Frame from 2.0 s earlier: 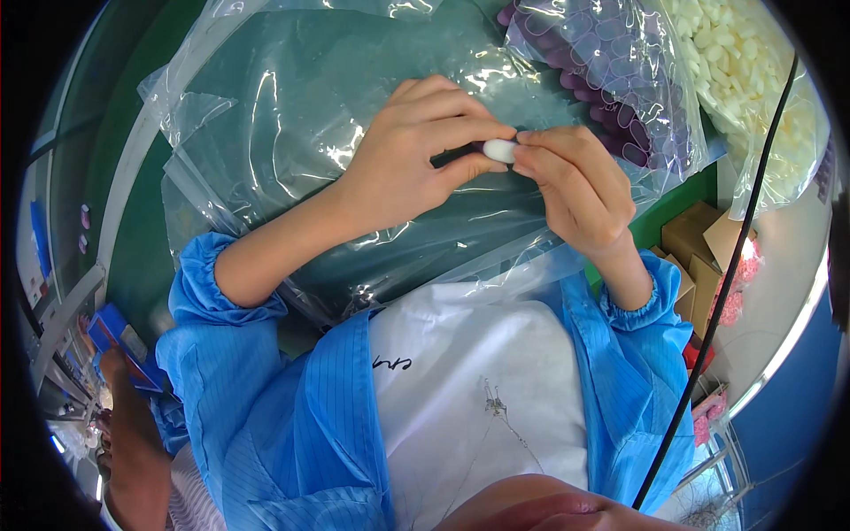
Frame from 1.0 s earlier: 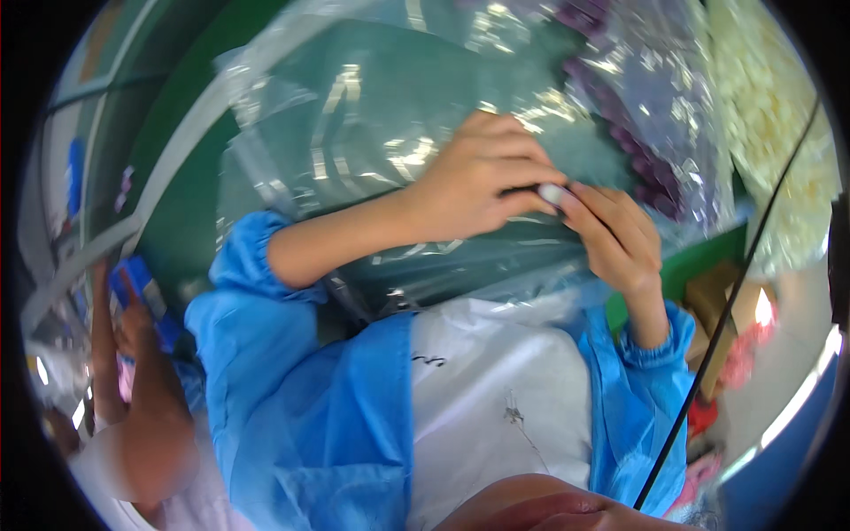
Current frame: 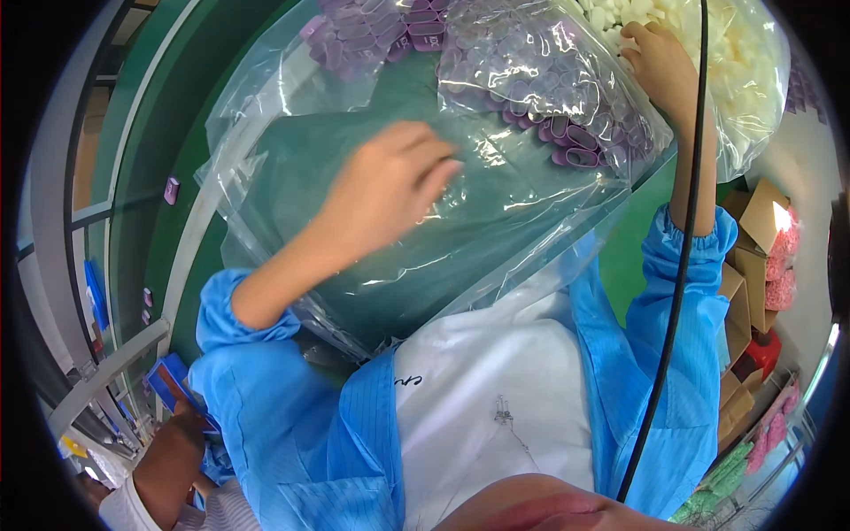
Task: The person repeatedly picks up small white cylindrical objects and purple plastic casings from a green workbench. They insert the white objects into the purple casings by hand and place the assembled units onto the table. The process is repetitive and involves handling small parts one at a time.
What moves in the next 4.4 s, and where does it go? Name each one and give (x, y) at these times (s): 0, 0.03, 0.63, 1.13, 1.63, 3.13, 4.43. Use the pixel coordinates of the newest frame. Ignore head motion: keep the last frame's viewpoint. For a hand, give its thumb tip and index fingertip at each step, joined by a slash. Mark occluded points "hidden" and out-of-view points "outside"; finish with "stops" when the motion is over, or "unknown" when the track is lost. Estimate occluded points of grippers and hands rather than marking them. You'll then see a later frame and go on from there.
purple plastic casing: hidden hidden (495, 147) (464, 182) (442, 188) (441, 184) (179, 186)
white oval insert: hidden hidden (601, 84) (498, 180) (448, 186) (449, 190) (182, 178)
left hand: (421, 146)/(416, 129) (459, 154)/(452, 131) (481, 164)/(487, 138) (463, 203)/(463, 173) (466, 201)/(460, 180) (456, 204)/(453, 182) (396, 49)/(390, 33)
right hand: (632, 49)/(634, 36) (632, 50)/(635, 36) (607, 109)/(610, 92) (520, 198)/(516, 180) (481, 206)/(468, 184) (481, 204)/(464, 183) (570, 86)/(580, 69)

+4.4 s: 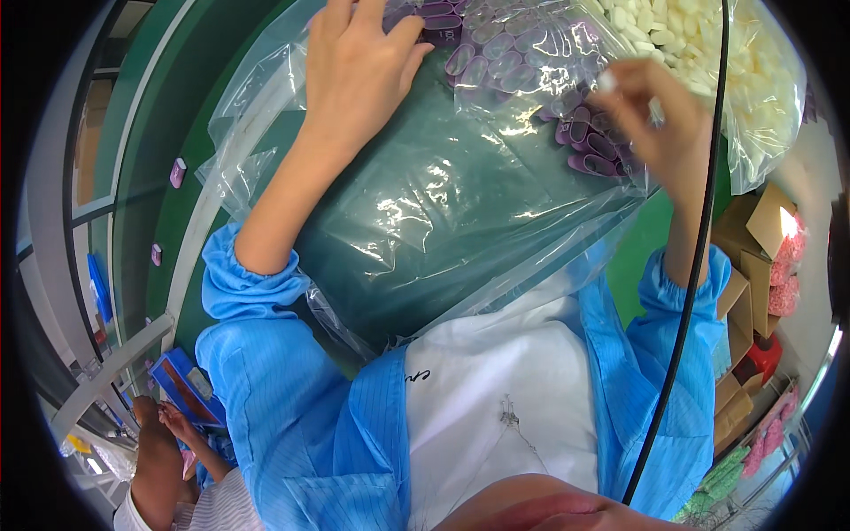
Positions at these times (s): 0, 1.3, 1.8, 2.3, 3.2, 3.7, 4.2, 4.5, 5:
purple plastic casing: hidden (443, 199) (454, 202) (458, 206) (168, 229) stops
white oval insert: (607, 82) (476, 201) (478, 205) (479, 209) (168, 219) stops
purple plastic casing: hidden hidden hidden hidden hidden (449, 27) (469, 201) (458, 202) (458, 200)
white oval insert: hidden hidden hidden hidden hidden (650, 35) (481, 202) (469, 199) (476, 201)
left hand: (411, 47)/(405, 29) (476, 209)/(474, 156) (479, 212)/(480, 171) (482, 216)/(476, 173) (165, 153)/(167, 135) (442, 45)/(438, 28) (479, 209)/(476, 156) (482, 208)/(482, 152) (489, 207)/(481, 158)
right hand: (599, 96)/(609, 78) (505, 218)/(491, 192) (509, 221)/(488, 195) (509, 220)/(485, 199) (629, 43)/(635, 39) (649, 42)/(651, 29) (507, 224)/(494, 199) (500, 225)/(485, 196) (515, 215)/(502, 187)

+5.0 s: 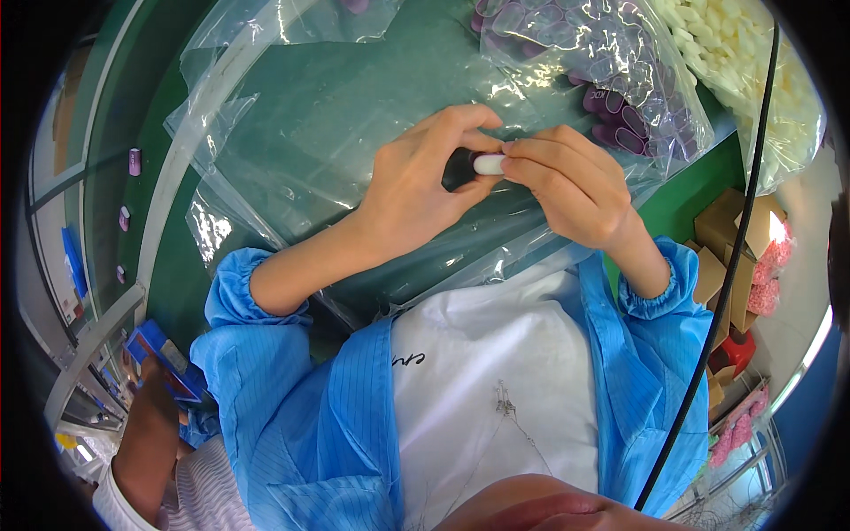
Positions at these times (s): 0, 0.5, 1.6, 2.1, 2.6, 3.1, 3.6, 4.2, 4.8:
purple plastic casing: (478, 162) (492, 165) (116, 213) stops
white oval insert: (490, 165) (498, 169) (138, 135) stops
purple plastic casing: hidden hidden outside (501, 142) (491, 145) (493, 143) (493, 144) (236, 74) (184, 94)
white oval insert: hidden hidden hidden (561, 149) (496, 144) (505, 145) (498, 142) (216, 78) (178, 91)
left hand: (493, 172)/(493, 116) (489, 174)/(494, 131) outside (469, 160)/(479, 101) (487, 163)/(496, 104) (495, 163)/(495, 105) (491, 165)/(497, 112) (222, 101)/(205, 79) (163, 82)/(153, 60)
right hand: (523, 183)/(514, 151) (541, 180)/(535, 156) (688, 40)/(686, 23) (540, 165)/(538, 126) (510, 168)/(505, 151) (536, 173)/(522, 140) (526, 175)/(502, 146) (681, 83)/(686, 70) (674, 40)/(677, 23)

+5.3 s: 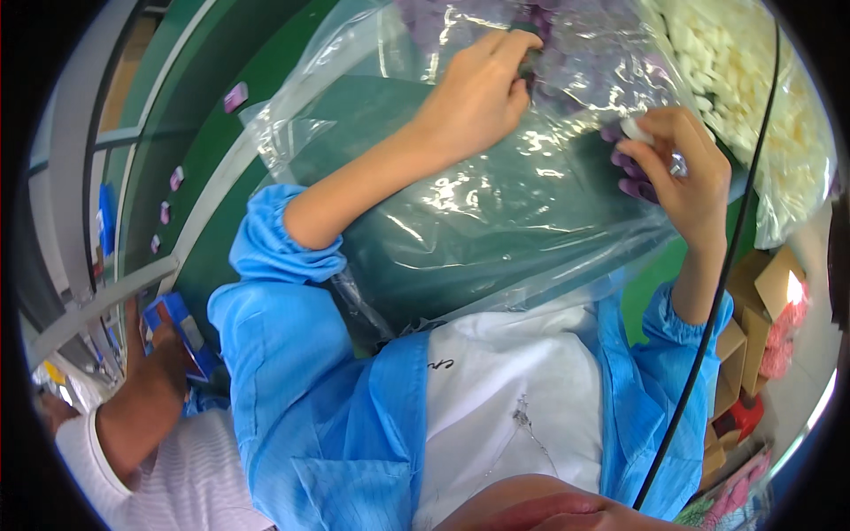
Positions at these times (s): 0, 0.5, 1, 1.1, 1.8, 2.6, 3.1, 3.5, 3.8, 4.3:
purple plastic casing: (234, 100) (234, 100) (217, 120) (215, 123) (211, 127) (223, 147) stops
white oval insert: (242, 90) (242, 90) (223, 115) (221, 118) (215, 120) (227, 138) stops
purple plastic casing: (529, 64) (505, 68) (454, 170) (454, 170) (454, 170) (501, 188) (493, 181) (497, 179) (502, 179) (500, 171)
white oval insert: (636, 130) (621, 136) (574, 149) (590, 150) (599, 161) (485, 197) (465, 166) (481, 162) (497, 168) (503, 160)
left hand: (532, 92)/(536, 53) (507, 88)/(511, 52) (266, 112)/(243, 92) (207, 119)/(183, 133) (215, 134)/(204, 116) (499, 201)/(507, 176) (514, 199)/(514, 177) (510, 198)/(516, 175) (512, 200)/(518, 178) (493, 191)/(498, 163)
right hand: (625, 144)/(644, 125) (619, 151)/(633, 130) (593, 166)/(601, 139) (600, 161)/(607, 135) (603, 172)/(608, 147) (525, 217)/(518, 197) (533, 210)/(526, 185) (539, 207)/(526, 180) (534, 216)/(513, 187) (588, 202)/(581, 178)

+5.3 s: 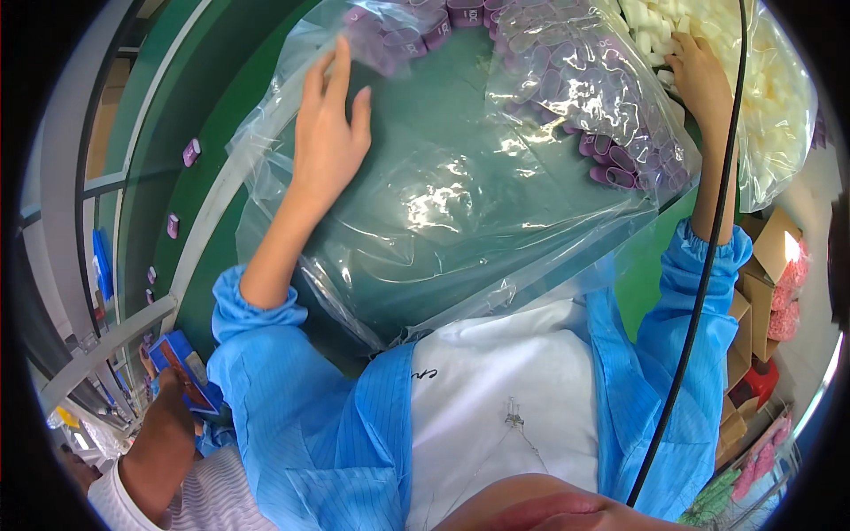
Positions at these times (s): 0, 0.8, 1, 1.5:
bunch of purple casings: (405, 32) (431, 20) (436, 86) (452, 176)
left hand: (372, 94)/(340, 47) (448, 49)/outside (453, 105)/(450, 52) (471, 218)/(482, 170)

